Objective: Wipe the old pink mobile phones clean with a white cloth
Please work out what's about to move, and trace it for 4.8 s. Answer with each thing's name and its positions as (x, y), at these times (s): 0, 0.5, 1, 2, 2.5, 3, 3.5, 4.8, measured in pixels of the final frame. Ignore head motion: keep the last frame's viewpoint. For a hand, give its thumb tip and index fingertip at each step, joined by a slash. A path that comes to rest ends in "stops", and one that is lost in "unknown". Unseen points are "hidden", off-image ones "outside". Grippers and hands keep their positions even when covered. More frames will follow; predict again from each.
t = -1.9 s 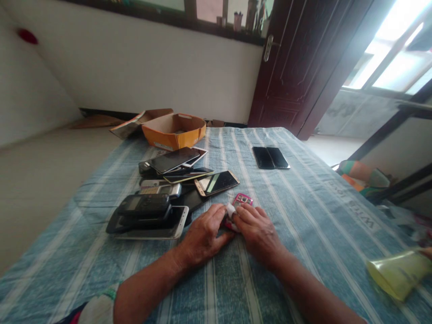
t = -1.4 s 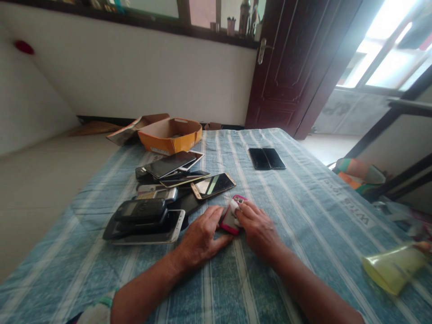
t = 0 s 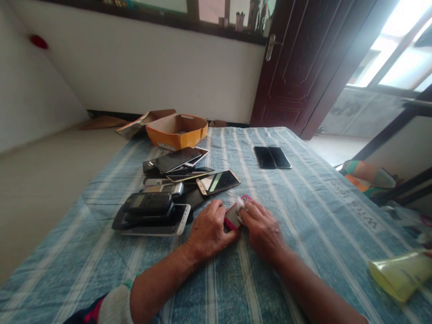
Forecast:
white cloth: (240, 208) (257, 199) (256, 197) (258, 201) (258, 200) (250, 206) (247, 203) (249, 201)
left hand: (234, 228)/(229, 219) (235, 226)/(232, 213) (225, 223)/(238, 208) (234, 220)/(238, 216) (233, 224)/(238, 218) (238, 234)/(237, 207) (237, 231)/(236, 201) (237, 231)/(236, 202)
right hand: (246, 218)/(238, 214) (267, 207)/(253, 200) (266, 206)/(251, 198) (265, 207)/(253, 202) (265, 209)/(253, 199) (256, 213)/(244, 212) (251, 215)/(242, 212) (253, 213)/(242, 207)

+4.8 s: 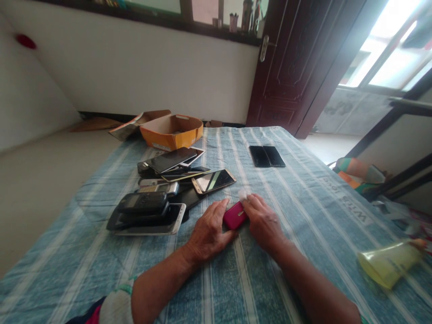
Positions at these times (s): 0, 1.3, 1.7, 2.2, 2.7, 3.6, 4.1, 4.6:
pink mobile phone: (236, 216) (240, 216) (243, 216) (243, 215) (244, 214) (244, 212) (239, 211) (240, 209)
white cloth: (244, 199) (248, 196) (252, 195) (251, 195) (252, 196) (260, 205) (232, 201) (231, 206)
left hand: (233, 229)/(231, 201) (234, 224)/(234, 209) (233, 224)/(237, 212) (233, 224)/(237, 210) (232, 224)/(237, 210) (233, 225)/(236, 206) (233, 223)/(230, 210) (230, 223)/(228, 214)
right hand: (248, 210)/(237, 205) (257, 206)/(243, 198) (256, 206)/(244, 201) (255, 206)/(244, 200) (257, 204)/(247, 198) (265, 205)/(256, 208) (238, 214)/(230, 210) (235, 222)/(228, 218)

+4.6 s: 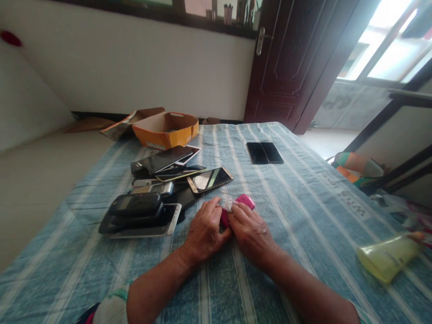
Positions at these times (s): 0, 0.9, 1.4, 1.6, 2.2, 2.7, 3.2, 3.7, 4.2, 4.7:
pink mobile phone: (238, 208) (234, 209) (232, 209) (230, 207) (227, 206) (226, 205) (224, 206) (227, 204) (228, 206) (224, 209)
white cloth: (227, 205) (248, 197) (248, 197) (241, 193) (234, 192) (223, 200) (229, 195) (245, 188) (244, 197) (237, 201)
left hand: (228, 222)/(225, 213) (231, 222)/(231, 212) (231, 217)/(231, 217) (228, 213)/(227, 214) (226, 211)/(226, 210) (219, 215)/(222, 215) (220, 214)/(224, 211) (221, 213)/(223, 209) (222, 211)/(225, 213) (216, 210)/(216, 213)
right hand: (232, 221)/(225, 217) (254, 200)/(242, 192) (257, 204)/(243, 197) (246, 207)/(233, 199) (241, 208)/(229, 198) (230, 218)/(218, 209) (235, 212)/(224, 203) (253, 197)/(240, 186) (251, 203)/(238, 190) (244, 206)/(231, 203)

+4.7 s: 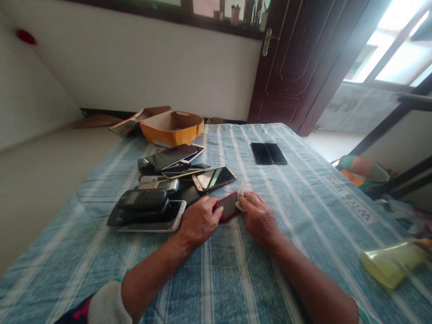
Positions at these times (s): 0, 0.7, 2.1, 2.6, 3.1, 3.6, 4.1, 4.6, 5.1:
white cloth: (240, 200) (230, 197) (225, 201) (225, 204) (227, 204) (227, 204) (237, 194) (238, 193) (233, 198)
left hand: (220, 207)/(219, 210) (221, 217)/(218, 214) (218, 217)/(216, 213) (219, 216)/(216, 213) (220, 217)/(217, 214) (222, 216)/(218, 213) stops
right hand: (247, 205)/(235, 201) (234, 210)/(228, 204) (223, 218)/(219, 209) (224, 218)/(217, 210) (227, 220)/(220, 212) (226, 221)/(219, 211) (235, 206)/(230, 198) (240, 212)/(232, 199) (234, 217)/(224, 206)

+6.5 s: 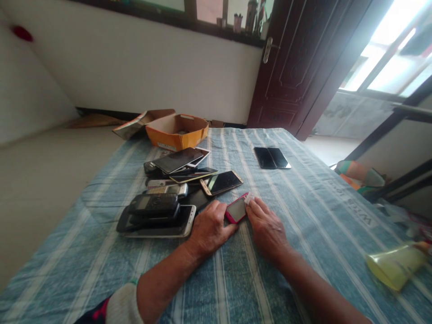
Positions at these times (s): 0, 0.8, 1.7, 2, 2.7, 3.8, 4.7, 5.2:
white cloth: (248, 199) (242, 205) (235, 195) (245, 197) (246, 195) (251, 192) (248, 193) (246, 192)
right hand: (255, 217)/(243, 204) (247, 224)/(236, 215) (236, 213)/(231, 211) (247, 211)/(240, 207) (249, 209)/(242, 203) (252, 205)/(244, 197) (249, 205)/(243, 201) (247, 203)/(243, 204)

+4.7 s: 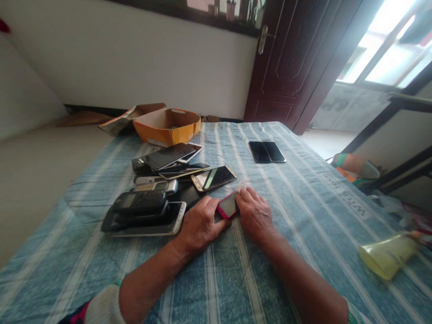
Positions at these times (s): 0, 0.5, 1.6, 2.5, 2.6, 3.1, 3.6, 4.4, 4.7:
pink mobile phone: (229, 205) (229, 206) (230, 205) (231, 204) (232, 203) (236, 198) stops
white cloth: (241, 189) (239, 188) (243, 187) (243, 195) (244, 195) (232, 209) (237, 223) (235, 224) (239, 219)
left hand: (227, 219)/(221, 212) (228, 219)/(221, 212) (226, 219)/(221, 210) (228, 218)/(222, 210) (229, 218)/(222, 211) (231, 217)/(232, 201) (229, 207)/(228, 210) (234, 211)/(228, 214) (234, 214)/(234, 214)
right hand: (242, 201)/(236, 197) (240, 199)/(237, 200) (241, 203)/(237, 203) (250, 199)/(243, 202) (250, 200)/(242, 201) (235, 213)/(226, 211) (235, 232)/(227, 216) (230, 215)/(228, 214) (235, 209)/(233, 209)

